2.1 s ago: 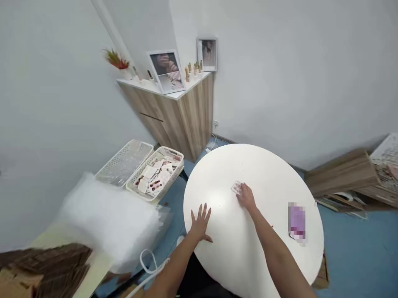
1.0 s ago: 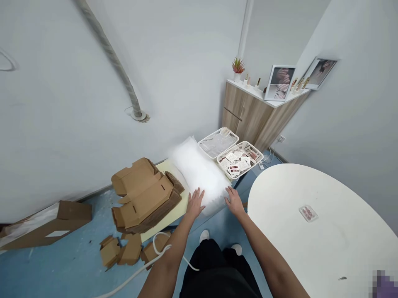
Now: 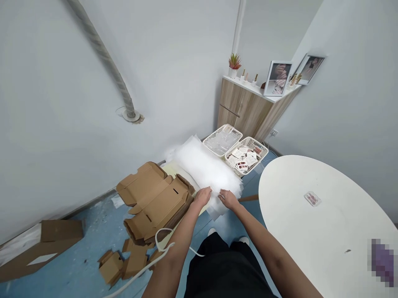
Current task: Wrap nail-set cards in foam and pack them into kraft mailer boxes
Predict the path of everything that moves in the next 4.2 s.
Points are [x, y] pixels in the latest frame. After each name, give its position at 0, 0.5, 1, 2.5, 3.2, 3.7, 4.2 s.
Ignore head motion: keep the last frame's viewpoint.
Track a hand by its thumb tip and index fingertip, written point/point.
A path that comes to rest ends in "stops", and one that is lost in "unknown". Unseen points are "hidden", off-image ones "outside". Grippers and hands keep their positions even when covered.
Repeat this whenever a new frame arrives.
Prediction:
white foam sheet: [204, 172] [204, 166] [208, 173] [210, 168] [321, 227] [345, 242] [328, 231]
left hand: [209, 192]/[212, 194] [215, 185]/[222, 178] [209, 193]/[208, 183] [227, 184]/[228, 185] [334, 237]/[338, 238] [341, 243]/[344, 236] [317, 241]/[323, 230]
right hand: [219, 196]/[218, 198] [227, 183]/[222, 180] [229, 199]/[223, 192] [257, 184]/[252, 183] [354, 216]/[339, 212] [369, 231]/[361, 226] unknown

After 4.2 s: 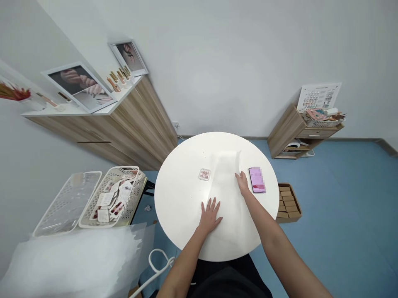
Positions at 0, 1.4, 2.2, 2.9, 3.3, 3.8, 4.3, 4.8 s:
small clear nail-set case: [205, 175] [221, 195] [225, 212] [225, 212] hidden hidden hidden hidden
white foam sheet: [225, 199] [221, 205] [224, 208] [223, 207] stops
left hand: [221, 216]/[221, 202] [220, 201]/[223, 188] [215, 233]/[219, 228] [210, 214]/[214, 207] [219, 221]/[226, 210] [218, 221]/[227, 211] [219, 218]/[222, 214] [220, 208]/[221, 202]

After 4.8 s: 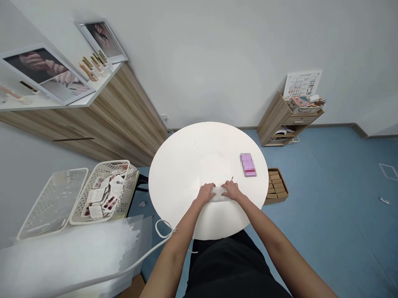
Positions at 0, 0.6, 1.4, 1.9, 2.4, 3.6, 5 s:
white foam sheet: [218, 190] [217, 192] [217, 195] [216, 187] [216, 188] [214, 178] [215, 186]
left hand: [215, 194]/[216, 188] [217, 200]/[218, 191] [214, 201]/[214, 197] [212, 185]/[213, 182] [214, 195]/[217, 185] [213, 185]/[217, 175] [214, 196]/[218, 185]
right hand: [222, 194]/[221, 188] [222, 199]/[218, 190] [222, 199]/[220, 196] [219, 184]/[218, 182] [221, 193]/[217, 187] [221, 175]/[218, 173] [225, 187]/[221, 183]

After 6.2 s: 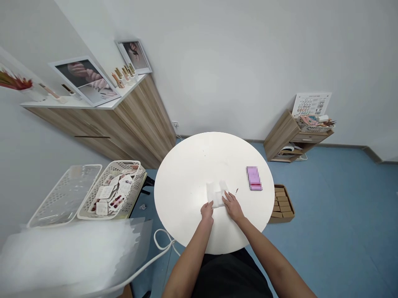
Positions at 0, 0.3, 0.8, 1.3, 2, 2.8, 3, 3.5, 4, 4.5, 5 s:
white foam sheet: [217, 195] [221, 192] [223, 192] [221, 191] [220, 184] stops
left hand: [212, 200]/[211, 203] [220, 198]/[221, 200] [224, 204]/[225, 193] [221, 204]/[227, 196] [219, 179]/[222, 176] [214, 196]/[218, 184] [192, 209]/[193, 198] outside outside outside unknown
right hand: [227, 202]/[221, 198] [227, 202]/[221, 198] [232, 200]/[224, 198] [227, 193]/[220, 190] [226, 192]/[222, 184] [226, 190]/[220, 184] [209, 191]/[205, 186] outside outside outside outside

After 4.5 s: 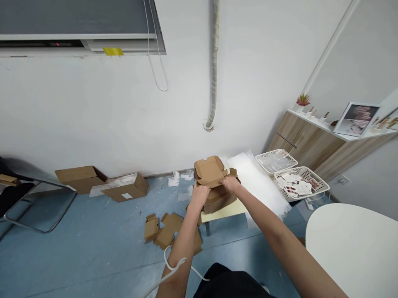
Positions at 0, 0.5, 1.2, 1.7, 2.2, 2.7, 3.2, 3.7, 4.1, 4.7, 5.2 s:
kraft mailer box: [213, 174] [248, 169] [365, 265] [357, 269] [361, 269] [360, 265] [357, 267] [358, 268] [357, 266] stops
left hand: [209, 189]/[211, 191] [245, 179]/[253, 173] [341, 257]/[357, 266] [333, 272]/[340, 261] [349, 280]/[356, 285] [342, 275]/[351, 286] [342, 276]/[350, 286] [350, 279]/[376, 272] [346, 280]/[366, 265] [349, 279]/[372, 270] unknown
right hand: [226, 184]/[222, 184] [264, 174]/[258, 169] outside/[366, 276] outside/[353, 288] [364, 294]/[355, 290] outside outside/[392, 293] [394, 297]/[386, 294] outside [392, 296]/[387, 297] outside

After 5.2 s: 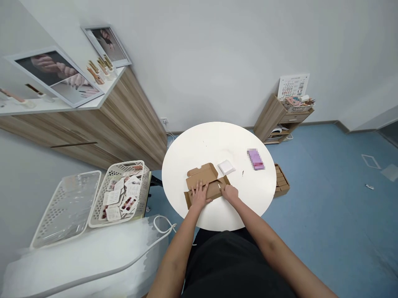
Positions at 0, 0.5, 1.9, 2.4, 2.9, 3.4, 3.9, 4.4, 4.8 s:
right hand: [221, 188]/[224, 191] [222, 190]/[223, 191] [222, 181]/[221, 188] [220, 186]/[221, 188] [214, 196]/[210, 179] [216, 199]/[211, 179] stops

